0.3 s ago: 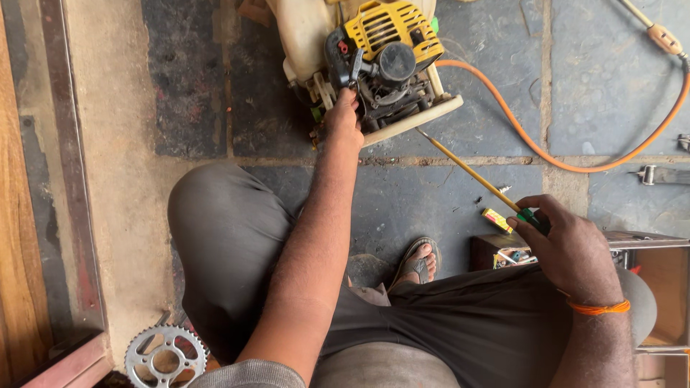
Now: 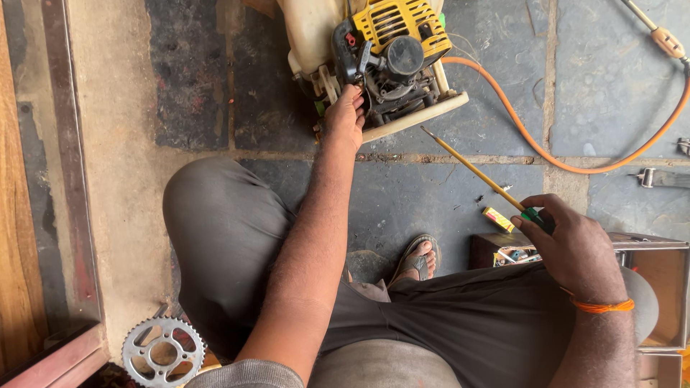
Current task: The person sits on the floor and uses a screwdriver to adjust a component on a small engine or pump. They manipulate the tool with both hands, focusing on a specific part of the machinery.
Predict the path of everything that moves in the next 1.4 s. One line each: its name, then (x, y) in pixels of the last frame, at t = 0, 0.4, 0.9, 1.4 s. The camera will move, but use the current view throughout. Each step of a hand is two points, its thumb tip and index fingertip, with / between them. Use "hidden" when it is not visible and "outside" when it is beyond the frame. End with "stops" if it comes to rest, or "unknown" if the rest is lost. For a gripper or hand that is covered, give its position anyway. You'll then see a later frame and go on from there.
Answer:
yellow screwdriver with green handle: (495, 186) (538, 191) (515, 219) (471, 231)
small metal screw: (355, 87) (341, 99) (389, 152) (444, 212)
left hand: (356, 82)/(361, 88) (338, 96)/(346, 96) (370, 176)/(358, 188) (411, 147)/(396, 134)
right hand: (516, 222)/(530, 207) (558, 229)/(572, 215) (518, 271)/(503, 267) (508, 274)/(488, 265)

